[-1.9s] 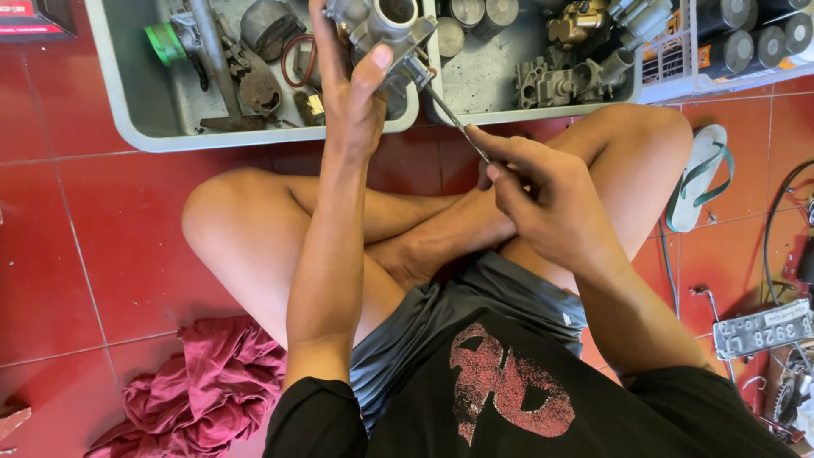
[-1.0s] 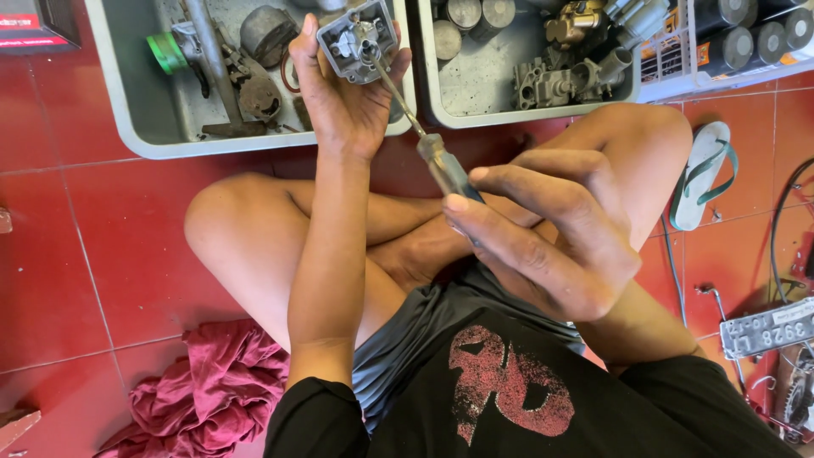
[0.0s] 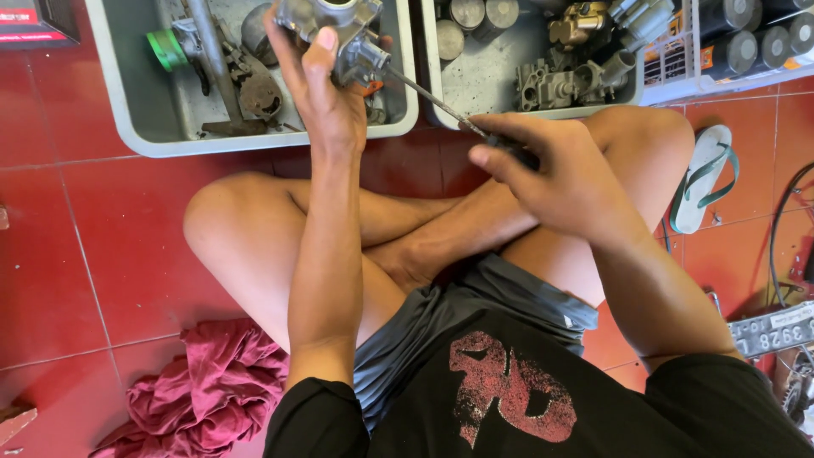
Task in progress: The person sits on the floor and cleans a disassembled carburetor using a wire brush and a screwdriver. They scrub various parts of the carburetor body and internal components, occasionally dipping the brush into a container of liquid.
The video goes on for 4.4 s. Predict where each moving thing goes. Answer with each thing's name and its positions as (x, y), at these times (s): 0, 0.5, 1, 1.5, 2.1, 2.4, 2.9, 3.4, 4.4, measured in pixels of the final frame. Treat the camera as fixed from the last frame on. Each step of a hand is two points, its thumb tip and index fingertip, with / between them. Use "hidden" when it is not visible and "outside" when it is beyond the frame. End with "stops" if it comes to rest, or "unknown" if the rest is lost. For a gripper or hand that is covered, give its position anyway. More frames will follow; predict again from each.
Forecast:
grey metal carburetor body: (337, 31) (339, 30) (337, 26) (291, 37) (323, 40) (332, 42) (337, 41) (338, 44) (327, 39)
long screwdriver with dark handle: (468, 125) (464, 130) (450, 106) (479, 127) (456, 150) (455, 147) (473, 152) (466, 152) (434, 115)
left hand: (325, 35)/outside (333, 40)/(264, 4) (333, 28)/outside (243, 25)/(274, 9) (267, 26)/(314, 2) (269, 22)/(324, 10) (329, 50)/outside (334, 64)/(283, 3) (325, 44)/(288, 5)
right hand: (483, 147)/(472, 127) (481, 148)/(455, 130) (487, 139)/(463, 102) (500, 162)/(493, 123) (471, 187)/(468, 151) (471, 181)/(466, 145) (481, 179)/(473, 143) (487, 179)/(461, 137) (486, 155)/(447, 113)

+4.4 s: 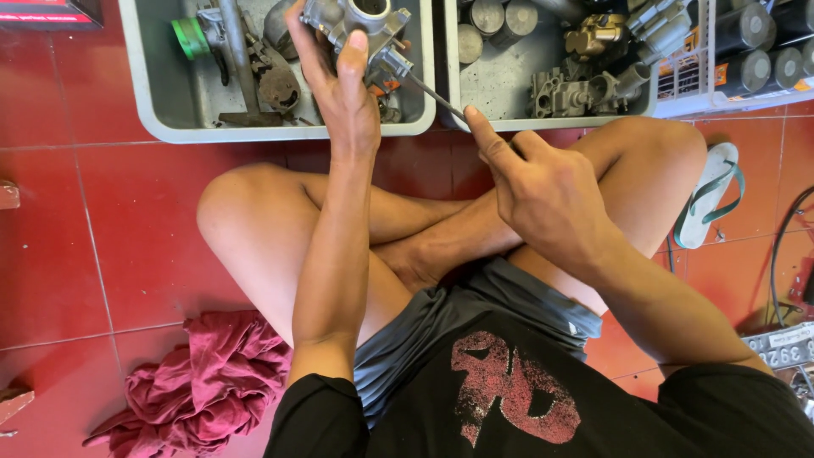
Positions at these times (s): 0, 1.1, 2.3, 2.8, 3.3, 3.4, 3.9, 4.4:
grey metal carburetor body: (360, 32) (342, 29) (185, 41) (207, 22) (242, 16) (265, 12) (284, 11) (296, 10)
long screwdriver with dark handle: (458, 114) (476, 136) (445, 40) hidden hidden hidden hidden hidden
small clear and red screwdriver: (391, 58) (391, 58) (391, 58) (388, 34) (384, 6) outside (364, 9) (361, 16)
left hand: (359, 37)/outside (282, 9)/outside (118, 55)/(116, 18) (133, 13)/outside (176, 6)/outside outside outside outside
right hand: (506, 157)/(472, 112) (509, 177)/(499, 140) (462, 68)/(451, 40) (408, 54)/(399, 56) unknown

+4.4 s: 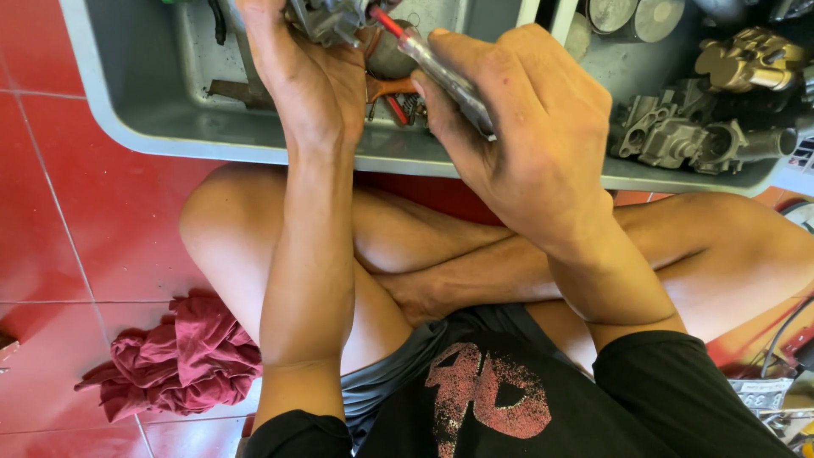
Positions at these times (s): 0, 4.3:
small clear and red screwdriver: (432, 66) (380, 35)
right hand: (427, 68)/(438, 43) (407, 80)/(391, 39)

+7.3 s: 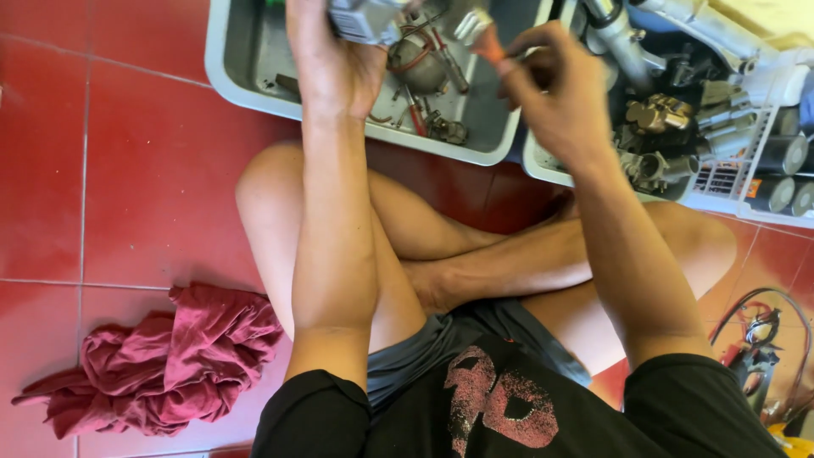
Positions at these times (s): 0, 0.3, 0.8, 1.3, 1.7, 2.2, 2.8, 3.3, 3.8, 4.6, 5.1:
grey metal carburetor body: (369, 18) (484, 15) (490, 22) (510, 25) (548, 58) (623, 78) (658, 115) (689, 163) (745, 232) outside (574, 7)
orange-handled brush: (487, 43) (630, 24) (586, 43) (634, 47) (688, 84) (726, 125) (796, 162) outside outside outside (749, 88)
left hand: outside (523, 30)/outside (505, 42)/outside (525, 51)/outside (555, 48)/(547, 41) (645, 100)/(613, 36) (663, 121)/(707, 84) (683, 165)/(752, 135) (735, 229)/outside outside outside/(590, 0)
right hand: (502, 65)/(514, 57) (648, 55)/(649, 21) (591, 65)/(597, 43) (635, 66)/(652, 35) (734, 81)/(710, 67) (728, 136)/(725, 131) (775, 185)/(770, 173) (808, 212)/outside outside outside (726, 90)/(741, 74)

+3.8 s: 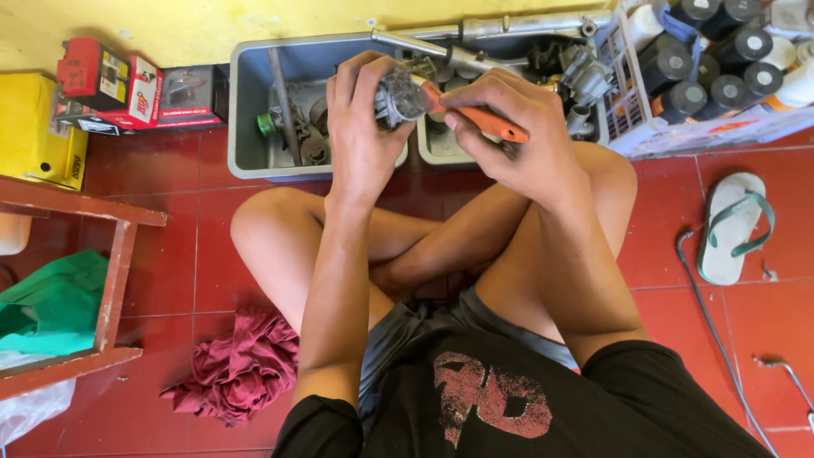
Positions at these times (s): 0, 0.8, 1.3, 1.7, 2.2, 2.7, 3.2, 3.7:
grey metal carburetor body: (397, 98) outside (364, 57) (388, 76) (383, 81) (374, 76) (371, 71) (367, 85)
orange-handled brush: (460, 112) outside (453, 43) (443, 65) (446, 65) (445, 77) (425, 88) (426, 93)
left hand: (423, 104)/(395, 65) outside (344, 50)/(379, 51) (371, 61)/(392, 48) (362, 64)/(389, 49) (351, 62)/(373, 43) (326, 59)/(372, 49) (335, 68)/(373, 65)
right hand: (449, 115)/(446, 106) outside (446, 49)/(447, 38) (435, 71)/(434, 61) (439, 62)/(437, 60) (435, 75)/(435, 75) (418, 93)/(420, 88) (421, 101)/(422, 97)

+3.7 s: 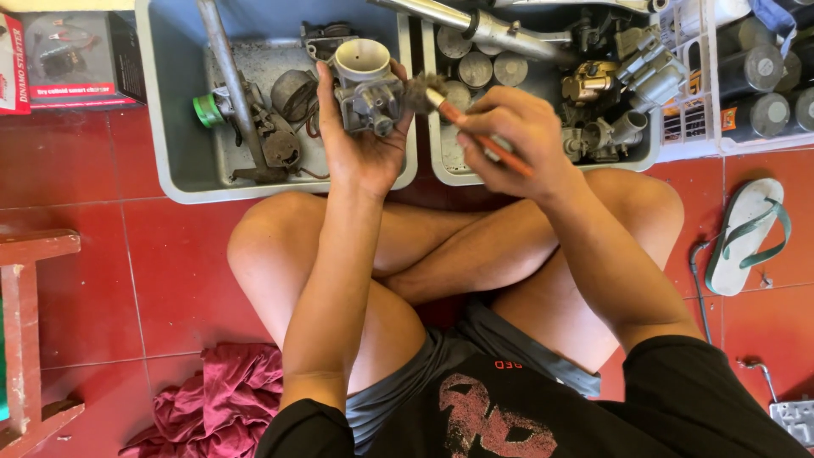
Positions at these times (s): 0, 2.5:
grey metal carburetor body: (366, 89) (276, 95)
orange-handled brush: (467, 126) (431, 51)
left hand: (318, 66)/(373, 55) (222, 78)/(257, 50)
right hand: (458, 136)/(462, 132) (389, 52)/(440, 6)

